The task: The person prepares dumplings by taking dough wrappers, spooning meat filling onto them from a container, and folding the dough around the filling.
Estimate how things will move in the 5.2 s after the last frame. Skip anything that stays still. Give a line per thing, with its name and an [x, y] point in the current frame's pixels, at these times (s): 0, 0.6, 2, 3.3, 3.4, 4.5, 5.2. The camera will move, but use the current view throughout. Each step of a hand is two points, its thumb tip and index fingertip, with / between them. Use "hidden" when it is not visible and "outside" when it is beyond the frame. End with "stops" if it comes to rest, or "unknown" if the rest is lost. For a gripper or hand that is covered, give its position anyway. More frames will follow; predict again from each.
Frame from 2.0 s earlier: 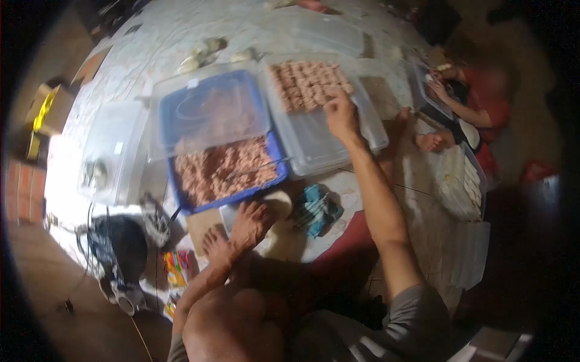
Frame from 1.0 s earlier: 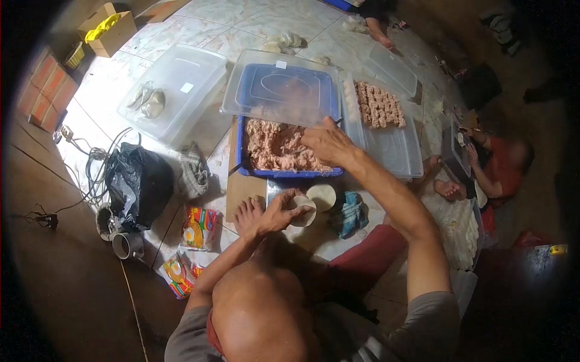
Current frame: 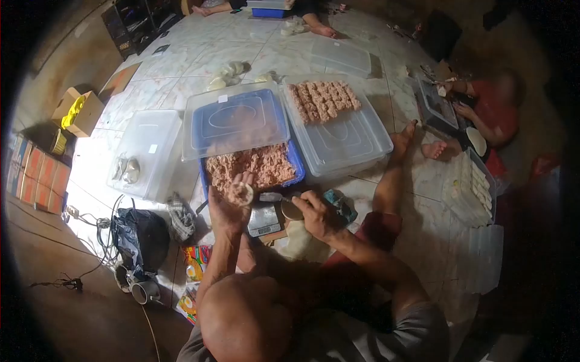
metal fork: [283, 198] [279, 200] [282, 210] [294, 210] [295, 208] [307, 191] [308, 178]
round dough wrapper for a meat dumpling: [239, 194] [254, 199] [250, 192] [254, 193] [269, 195] [273, 189] [278, 180]
left hand: [213, 186]/[242, 174] [233, 187]/[256, 184] [280, 202]/[263, 192] [283, 206]/[263, 180] [297, 207]/[282, 191] [291, 200]/[285, 184] [295, 185]/[290, 174]
right hand: [299, 209]/[295, 198] [292, 211]/[294, 208] [290, 215]/[287, 213] [301, 225]/[299, 222] [293, 224]/[291, 220] [327, 191]/[323, 189] [324, 181]/[322, 177]

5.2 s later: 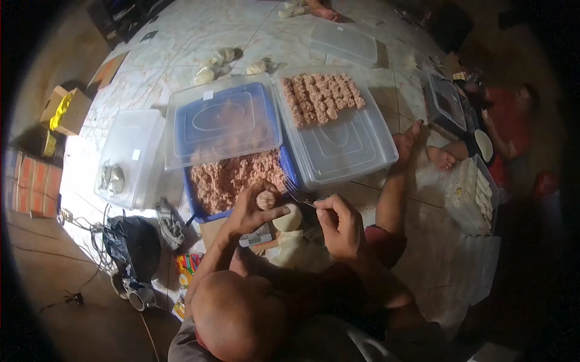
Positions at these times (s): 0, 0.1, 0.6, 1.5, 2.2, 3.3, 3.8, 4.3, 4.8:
metal fork: [300, 198] [287, 210] [294, 214] hidden [276, 180] stops
round dough wrapper for a meat dumpling: [266, 199] [276, 201] [278, 206] [257, 191] [351, 109] [345, 114] stops
left hand: [285, 209]/[280, 194] [289, 214]/[283, 197] [293, 217]/[286, 204] [243, 198]/[246, 179] [246, 210]/[245, 207] [246, 245]/[244, 234] [243, 242]/[241, 230] [221, 237]/[217, 236] [221, 248]/[204, 236]
right hand: [317, 212]/[315, 207] [308, 219]/[305, 216] [313, 222]/[311, 220] [265, 197]/[267, 176] [343, 117]/[356, 93] [439, 167]/[442, 156] [508, 132]/[506, 120] [338, 123]/[352, 111] [340, 120]/[348, 101]

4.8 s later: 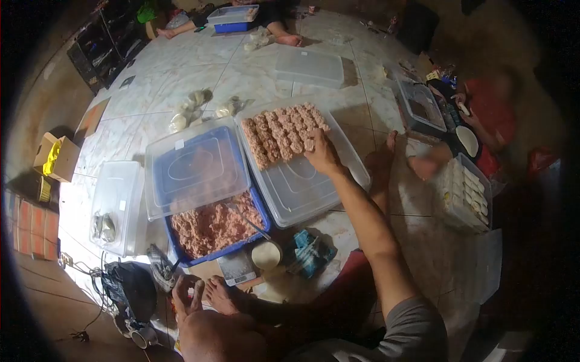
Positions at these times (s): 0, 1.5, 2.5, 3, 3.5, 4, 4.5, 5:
metal fork: [250, 223] [250, 223] [250, 223] [250, 223] [250, 223] [250, 223] [250, 223] [233, 204]
round dough wrapper for a meat dumpling: hidden hidden hidden [251, 283] [250, 276] [234, 274] [235, 284] [240, 282]
loose pale dough wrappers: [276, 279] [276, 279] [272, 273] [266, 270] [267, 269] [270, 272] [267, 260] [262, 261]
left hand: [204, 290]/[186, 280] [218, 283]/[211, 276] [265, 291]/[266, 285] [245, 287]/[244, 283] [252, 274]/[259, 272] [242, 282]/[235, 273] [236, 286]/[237, 281] [238, 286]/[229, 275]
right hand: [306, 152]/[311, 132] [360, 173]/[361, 163] [283, 276]/[287, 266] [275, 264]/[275, 258] [275, 267]/[277, 258] [280, 282]/[278, 268] [277, 271]/[277, 263] [235, 208]/[232, 200]

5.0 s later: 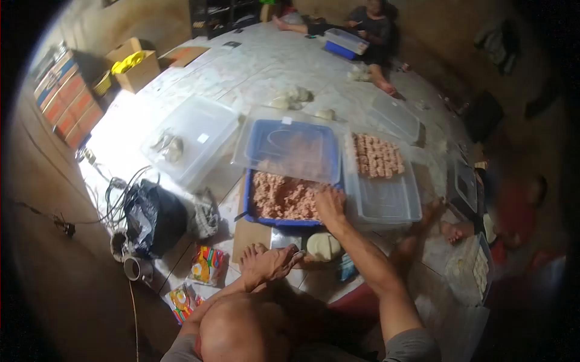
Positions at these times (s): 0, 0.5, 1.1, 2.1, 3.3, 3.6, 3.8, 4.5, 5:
metal fork: [319, 189] [315, 183] [321, 202] [310, 242] [309, 234] [313, 237] [316, 239] [324, 245] [316, 248]
round dough wrapper for a meat dumpling: [297, 255] [300, 260] [283, 244] [282, 237] [292, 240] [291, 231] [315, 241] [309, 223] [307, 227]
left hand: [298, 257]/[286, 246] [278, 263]/[265, 244] [278, 238]/[285, 234] [262, 211]/[295, 220] [271, 209]/[304, 221] [271, 208]/[296, 211] [305, 219]/[317, 224] [323, 231]/[320, 215] [325, 240]/[316, 225]
right hand: [322, 192]/[320, 185] [292, 199]/[291, 203] [326, 204]/[322, 201] [330, 246]/[328, 246] [329, 237]/[327, 235] [321, 264]/[322, 256] [322, 245]/[324, 239] [330, 249]/[329, 249] [319, 257]/[316, 255]

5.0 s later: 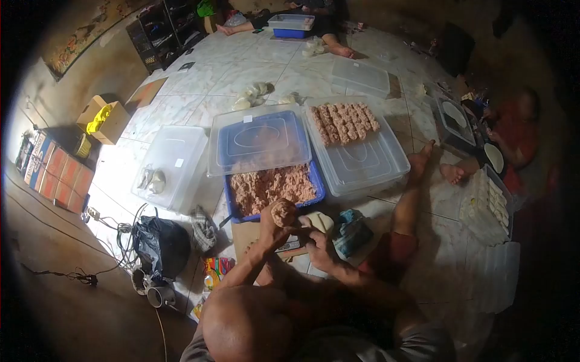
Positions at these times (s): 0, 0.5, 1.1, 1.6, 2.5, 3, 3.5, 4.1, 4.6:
metal fork: [302, 230] [299, 229] [313, 213] [303, 209] [306, 217] [306, 206] [299, 221] [295, 208] [289, 219]
round dough wrapper for a meat dumpling: [283, 213] [281, 212] [274, 201] [279, 209] [272, 217] [275, 215] [277, 217] [260, 219] [270, 217]
left hand: [304, 220]/[291, 208] [299, 222]/[289, 206] [295, 212]/[284, 195] [287, 219]/[282, 205] [288, 228]/[278, 218] [287, 224]/[278, 215] [294, 225]/[284, 215] [279, 221]/[273, 213] [282, 224]/[273, 211]
right hand: [306, 238]/[304, 237] [310, 238]/[308, 234] [320, 223]/[316, 218] [312, 216]/[310, 215] [323, 222]/[321, 220] [318, 210]/[319, 208] [312, 224]/[309, 220] [309, 218]/[304, 213] [303, 224]/[300, 221]

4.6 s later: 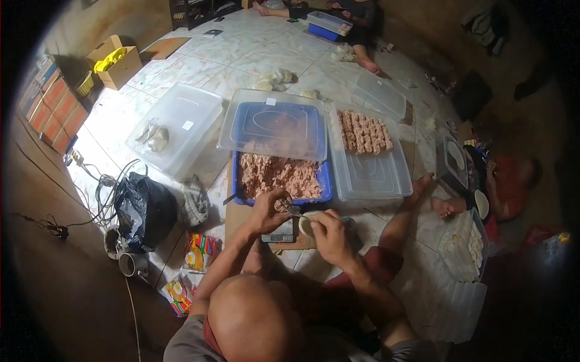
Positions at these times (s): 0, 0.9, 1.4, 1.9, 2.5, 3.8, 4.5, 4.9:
metal fork: [297, 213] [272, 172] [285, 209] [286, 216] [290, 184] [312, 184] [290, 182] [338, 168]
round dough wrapper for a meat dumpling: [281, 205] [265, 227] [260, 210] [268, 209] [270, 197] [387, 151] stops
round dough wrapper: hidden hidden hidden hidden hidden hidden [321, 222] [295, 239]
left hand: [292, 215]/[285, 200] [280, 235]/[271, 227] [276, 218]/[268, 210] [282, 218]/[274, 205] [281, 207]/[274, 189] [306, 225]/[305, 218] [327, 231]/[317, 222] [280, 239]/[272, 226]
right hand: [319, 220]/[316, 216] [285, 173]/[282, 173] [299, 207]/[298, 207] [304, 221]/[304, 221] [313, 192]/[314, 191] [381, 155]/[392, 142] [305, 179]/[304, 177] [313, 164]/[315, 164]

